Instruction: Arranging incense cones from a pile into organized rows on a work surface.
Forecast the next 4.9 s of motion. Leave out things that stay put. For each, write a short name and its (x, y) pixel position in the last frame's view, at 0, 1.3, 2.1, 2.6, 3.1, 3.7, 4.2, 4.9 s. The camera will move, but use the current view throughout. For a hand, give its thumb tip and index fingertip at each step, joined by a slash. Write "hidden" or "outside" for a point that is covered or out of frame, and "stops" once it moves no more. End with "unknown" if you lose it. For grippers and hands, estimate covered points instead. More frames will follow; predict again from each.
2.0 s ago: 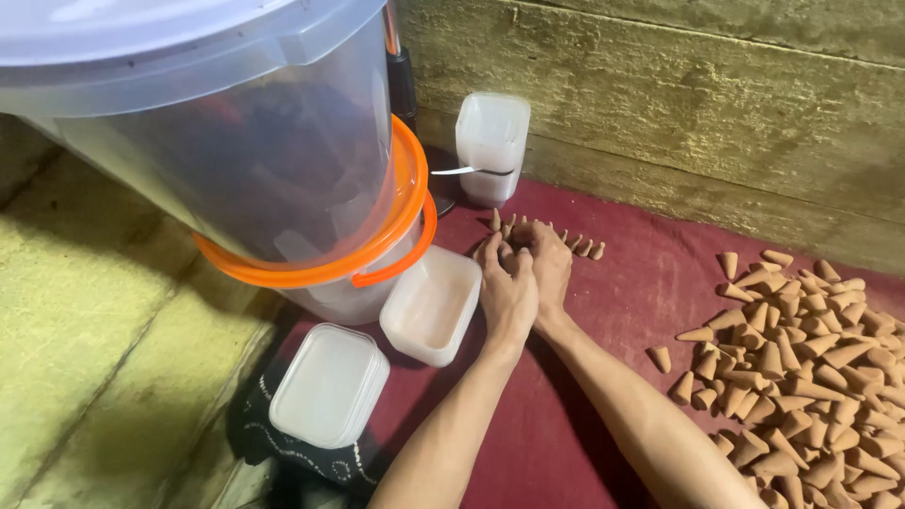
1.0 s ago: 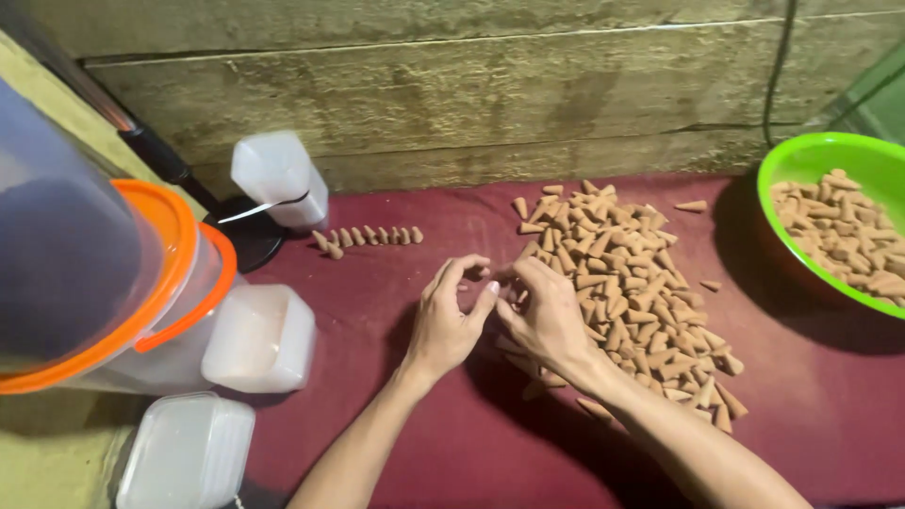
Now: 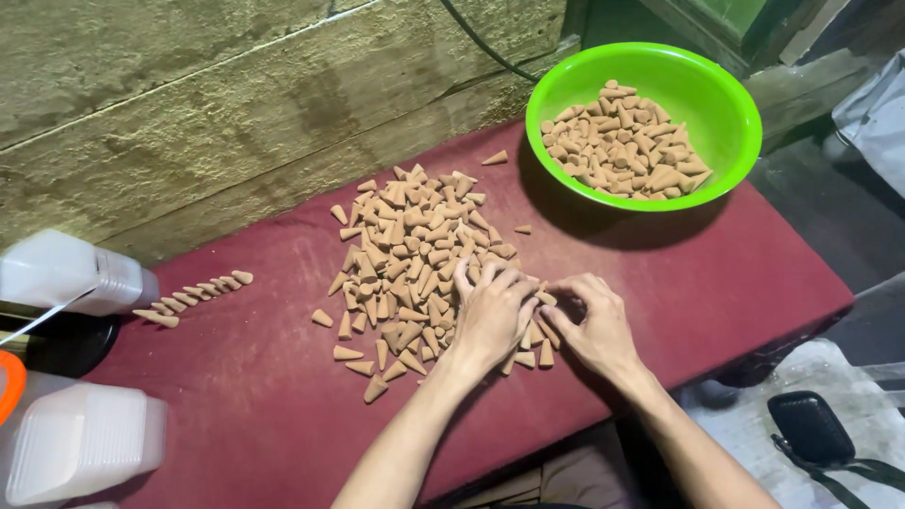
brown incense cone: (546, 298) (180, 305) (164, 311) (169, 311) (166, 312) (169, 311) (172, 315) (175, 318)
left hand: (534, 301)/(537, 290) (185, 321)/(171, 312) (175, 321)/(170, 316) (183, 322)/(177, 316) (180, 320)/(171, 316) (188, 321)/(177, 317) (190, 320)/(178, 318) (194, 317)/(167, 319)
right hand: (546, 310)/(547, 290) (203, 318)/(194, 304) (180, 320)/(177, 308) (184, 319)/(183, 307) (175, 318)/(177, 308) (175, 316)/(180, 307) (182, 321)/(185, 305) (189, 325)/(186, 309)

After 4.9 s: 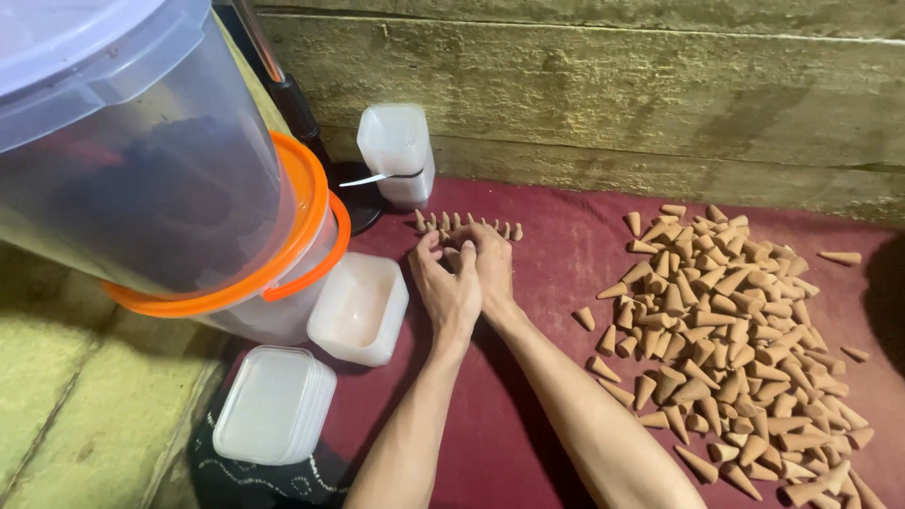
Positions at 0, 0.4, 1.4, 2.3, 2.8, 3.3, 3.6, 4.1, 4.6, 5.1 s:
brown incense cone: hidden hidden hidden (683, 391) (491, 245) (455, 234) (454, 235) (454, 237) stops
left hand: (469, 249)/(437, 235) (571, 296)/(559, 278) outside/(856, 482) (663, 408)/(685, 390) (471, 277)/(448, 249) (453, 261)/(443, 250) (452, 262)/(443, 251) (453, 265)/(446, 252) (456, 262)/(450, 249) (473, 269)/(459, 256)
right hand: (448, 250)/(453, 234) (551, 302)/(552, 290) (826, 495)/(846, 464) (665, 402)/(675, 384) (485, 255)/(488, 241) (458, 243)/(457, 231) (458, 243)/(457, 230) (457, 245)/(459, 234) (460, 250)/(469, 232) (499, 331)/(501, 315)

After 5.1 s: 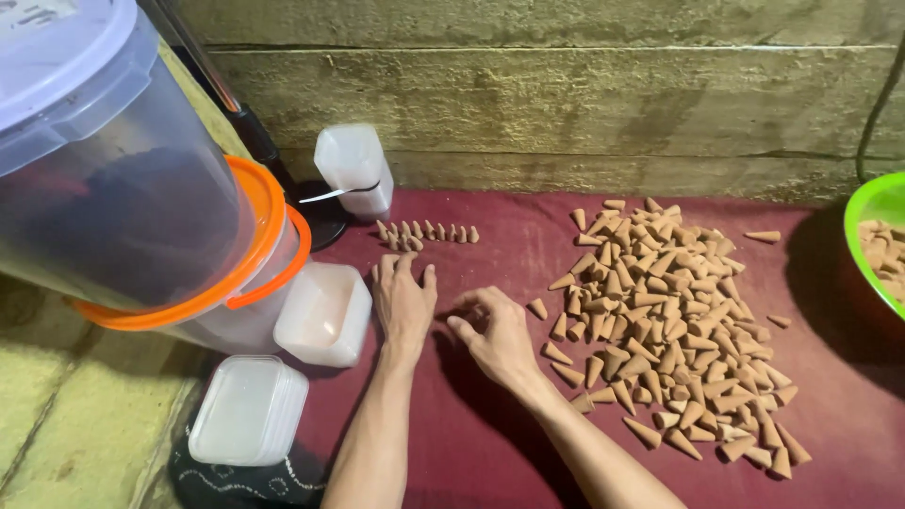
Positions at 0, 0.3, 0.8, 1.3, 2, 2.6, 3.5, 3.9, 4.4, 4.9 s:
brown incense cone: hidden hidden hidden hidden hidden (680, 436) (523, 326) (437, 251) (424, 238) (423, 240)
left hand: (429, 268)/(417, 257) (427, 271)/(417, 257) (427, 273)/(416, 255) (444, 287)/(435, 272) (683, 440)/(680, 415) (678, 434)/(662, 424) (515, 350)/(519, 328) (437, 277)/(433, 252) (426, 272)/(421, 242) (423, 271)/(420, 241)
right hand: (453, 322)/(454, 306) (480, 357)/(482, 341) (468, 360)/(471, 344) (473, 367)/(476, 349) (676, 444)/(684, 420) (679, 453)/(690, 428) (515, 335)/(520, 322) (434, 262)/(437, 249) (421, 247)/(422, 236) (420, 247)/(422, 234)

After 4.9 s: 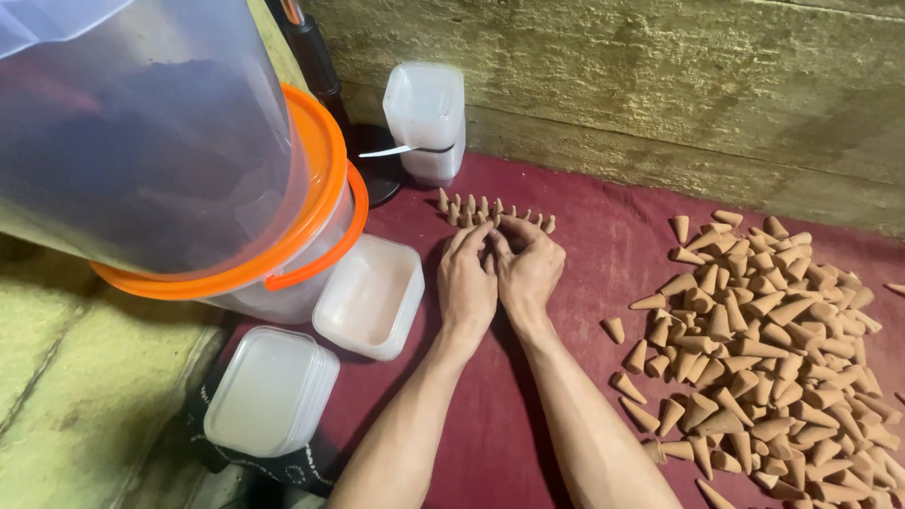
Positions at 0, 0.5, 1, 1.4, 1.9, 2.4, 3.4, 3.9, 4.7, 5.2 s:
brown incense cone: hidden hidden hidden hidden hidden hidden outside (647, 378) (510, 218) (505, 219)
left hand: (488, 259)/(492, 223) (488, 256)/(493, 224) (495, 255)/(500, 235) (583, 328)/(600, 305) outside/(799, 500) outside outside (634, 410)/(643, 372) (507, 275)/(503, 232) (502, 272)/(501, 227)
right hand: (491, 230)/(496, 215) (492, 231)/(499, 216) (510, 239)/(516, 222) (580, 320)/(589, 294) outside/(818, 493) outside outside (640, 392)/(649, 371) (505, 232)/(507, 219) (504, 229)/(508, 217)

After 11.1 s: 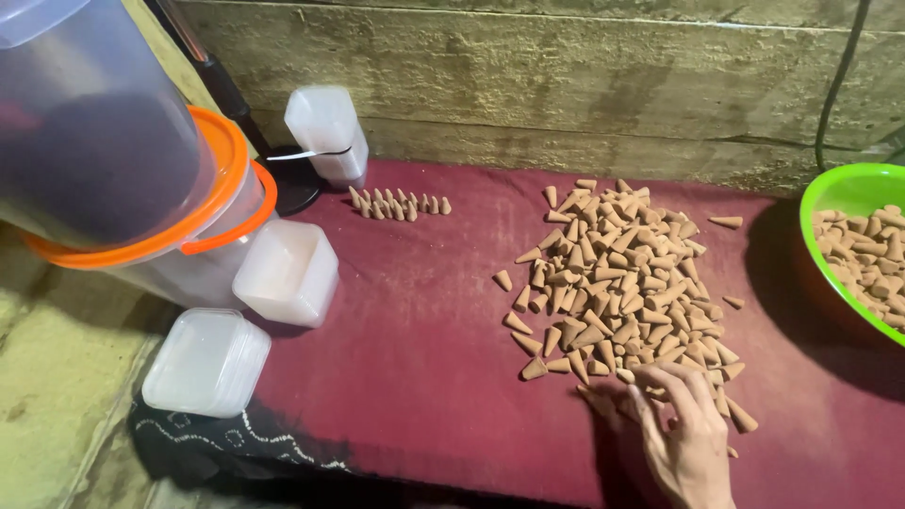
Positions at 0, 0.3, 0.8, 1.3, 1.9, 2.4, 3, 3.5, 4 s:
brown incense cone: (625, 376) (547, 330) (443, 216) (425, 208) stops
right hand: (635, 391)/(638, 366) (551, 340)/(542, 318) (440, 225)/(445, 212) (424, 220)/(429, 207) (425, 219)/(431, 210) stops

